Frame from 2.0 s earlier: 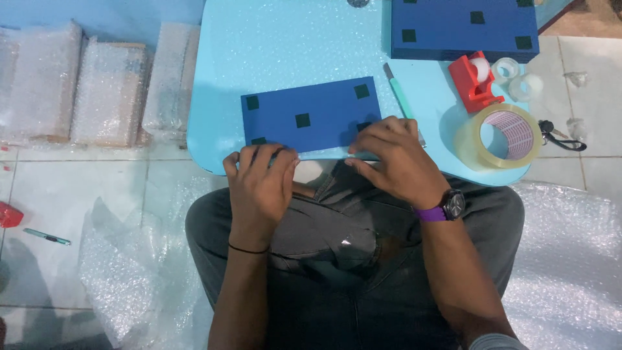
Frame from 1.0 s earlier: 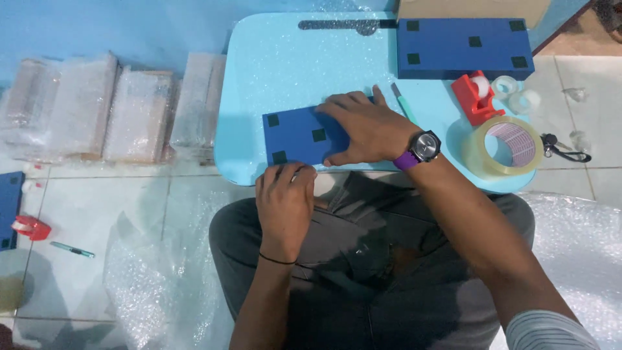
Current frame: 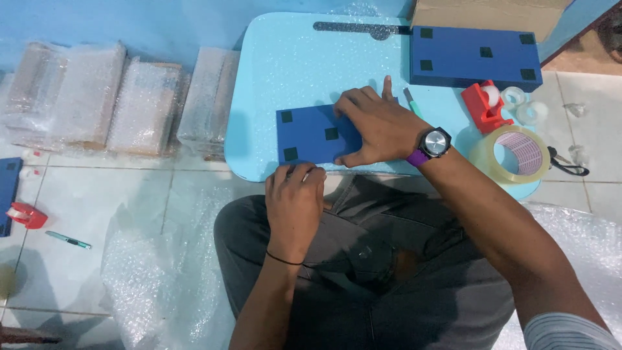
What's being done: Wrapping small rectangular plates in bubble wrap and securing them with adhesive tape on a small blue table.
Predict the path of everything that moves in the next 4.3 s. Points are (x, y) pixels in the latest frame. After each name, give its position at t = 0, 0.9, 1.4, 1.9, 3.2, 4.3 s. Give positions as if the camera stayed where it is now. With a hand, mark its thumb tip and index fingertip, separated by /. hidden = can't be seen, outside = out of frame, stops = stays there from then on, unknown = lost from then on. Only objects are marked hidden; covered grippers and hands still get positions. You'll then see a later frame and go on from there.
left hand: (323, 177)/(324, 174) (325, 180)/(326, 176) (330, 180)/(331, 171) (329, 174)/(325, 167) (362, 188)/(350, 155) (363, 196)/(360, 159)
right hand: (343, 163)/(339, 114) (338, 161)/(338, 113) (354, 169)/(351, 133) (375, 171)/(369, 158) (386, 148)/(385, 144) (400, 141)/(395, 140)

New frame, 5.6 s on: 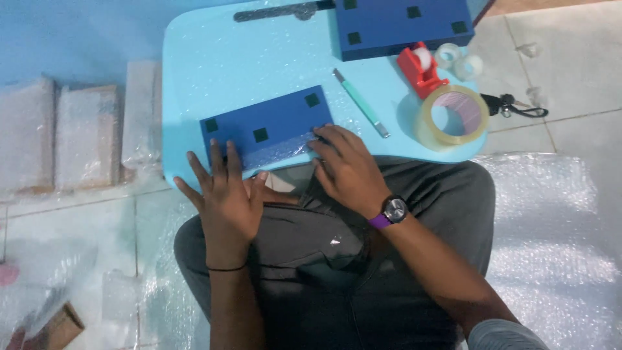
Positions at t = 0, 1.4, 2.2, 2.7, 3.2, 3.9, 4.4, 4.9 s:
strip of clear adhesive tape: hidden hidden hidden hidden (453, 83) (454, 84) (452, 83) (468, 75)
small clear tape roll: (468, 67) (468, 67) (457, 52) (453, 58) stops
left hand: (266, 175)/(232, 146) (420, 93)/(440, 40) (434, 102)/(444, 40) (438, 97)/(448, 45) (434, 98)/(447, 44) (435, 95)/(447, 40) (436, 95)/(446, 42) (439, 97)/(448, 46)
right hand: (317, 160)/(310, 142) (486, 128)/(489, 113) (446, 67)/(452, 74) (463, 72)/(470, 80) (465, 87)/(461, 85) (461, 89)/(459, 83) (462, 90)/(462, 89) (480, 79)/(470, 84)

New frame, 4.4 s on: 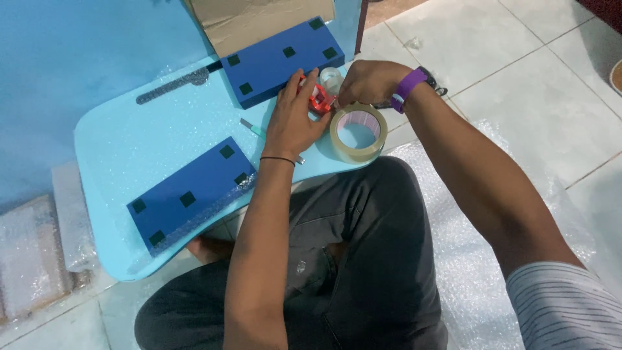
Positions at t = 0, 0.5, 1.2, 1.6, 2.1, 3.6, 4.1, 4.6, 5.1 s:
strip of clear adhesive tape: (334, 102) (342, 92) (337, 77) (244, 169) (223, 227) (198, 235) (196, 209) (176, 218) (185, 216)
left hand: (327, 116)/(314, 72) (328, 117)/(317, 74) (290, 115)/(295, 79) (246, 183)/(250, 183) (215, 233)/(224, 234) (197, 240)/(209, 240) (185, 246)/(184, 233) (206, 240)/(188, 224) (200, 245)/(185, 222)
right hand: (343, 106)/(346, 104) (351, 94)/(349, 98) (347, 76)/(338, 84) (249, 158)/(250, 164) (226, 216)/(227, 210) (194, 229)/(196, 224) (189, 205)/(190, 204) (175, 208)/(177, 212) (182, 208)/(189, 209)

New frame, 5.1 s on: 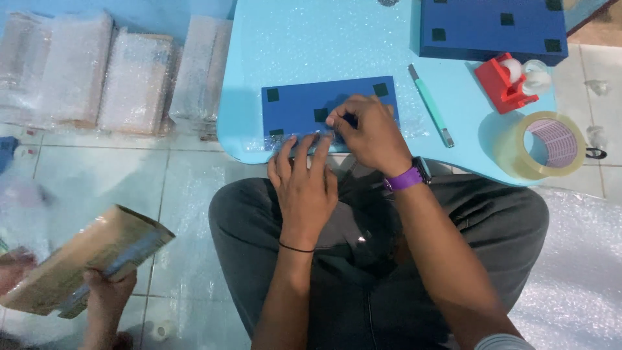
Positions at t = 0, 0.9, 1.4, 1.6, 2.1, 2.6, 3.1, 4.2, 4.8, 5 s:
blue rectangular plate with black pads: (328, 113) (328, 113) (330, 118) (334, 132) (332, 158) (332, 157) (324, 125) (322, 119) (319, 112) (324, 116)
clear bubble wrap sheet: (324, 61) (327, 60) (326, 66) (328, 76) (326, 100) (328, 102) (325, 90) (318, 98) stops
left hand: (326, 164)/(330, 135) (323, 163)/(326, 136) (308, 167)/(309, 138) (305, 177)/(311, 153) (301, 155)/(301, 130) (261, 109)/(279, 112) (200, 99)/(232, 73) (261, 102)/(261, 97) (312, 114)/(296, 82) (309, 120)/(294, 87)
right hand: (332, 120)/(334, 124) (339, 137)/(330, 124) (336, 150)/(326, 125) (343, 161)/(330, 142) (346, 192)/(329, 172) (356, 174)/(342, 159) (351, 115)/(343, 112) (325, 86)/(318, 81) (316, 95)/(311, 74) (335, 83)/(334, 58)

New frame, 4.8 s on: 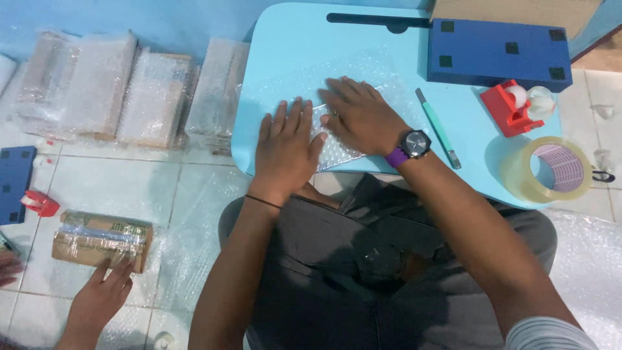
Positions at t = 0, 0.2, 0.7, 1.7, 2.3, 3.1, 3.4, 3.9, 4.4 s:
blue rectangular plate with black pads: (328, 132) (333, 136) (331, 135) (329, 132) (326, 134) (337, 157) (339, 152) (319, 116) (312, 105)
clear bubble wrap sheet: (326, 111) (329, 115) (328, 115) (327, 113) (323, 116) (334, 140) (334, 136) (320, 117) (313, 106)
left hand: (321, 134)/(308, 104) (319, 140)/(305, 108) (308, 154)/(282, 115) (312, 163)/(298, 129) (290, 178)/(273, 135) (274, 199)/(274, 168) (262, 182)/(265, 162) (251, 148)/(245, 141) (243, 146)/(237, 142)
right hand: (326, 117)/(321, 97) (344, 106)/(343, 82) (363, 99)/(359, 79) (356, 123)/(352, 96) (355, 149)/(354, 109) (375, 180)/(362, 154) (383, 165)/(374, 152) (370, 93)/(368, 81) (346, 79)/(342, 63)

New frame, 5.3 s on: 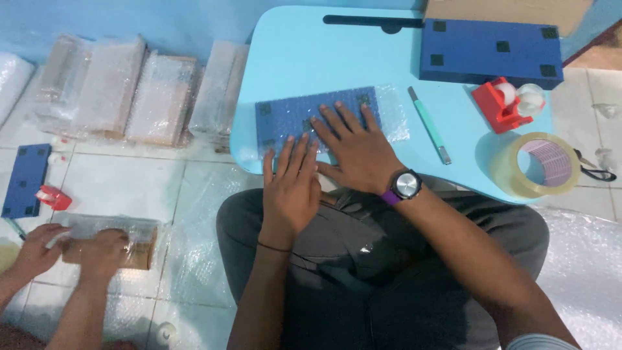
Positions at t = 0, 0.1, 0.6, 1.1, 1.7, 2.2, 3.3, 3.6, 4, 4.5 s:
blue rectangular plate with black pads: (319, 122) (318, 127) (332, 131) (325, 132) (328, 139) (340, 121) (333, 97) (328, 124) (349, 134) (346, 135)
clear bubble wrap sheet: (324, 122) (323, 127) (337, 131) (328, 132) (332, 140) (340, 121) (335, 96) (328, 124) (349, 134) (346, 135)
left hand: (314, 172)/(317, 142) (318, 181)/(317, 149) (322, 187)/(328, 152) (323, 173)/(328, 138) (313, 172)/(323, 155) (316, 133)/(309, 108) (305, 113)/(303, 91) (320, 160)/(310, 135) (332, 137)/(326, 110) (348, 142)/(341, 111)
right hand: (315, 165)/(317, 122) (316, 170)/(316, 128) (340, 173)/(329, 134) (346, 166)/(344, 138) (360, 170)/(349, 148) (378, 123)/(373, 110) (339, 136)/(334, 113) (363, 131)/(351, 120) (371, 131)/(367, 114) (370, 141)/(365, 120)

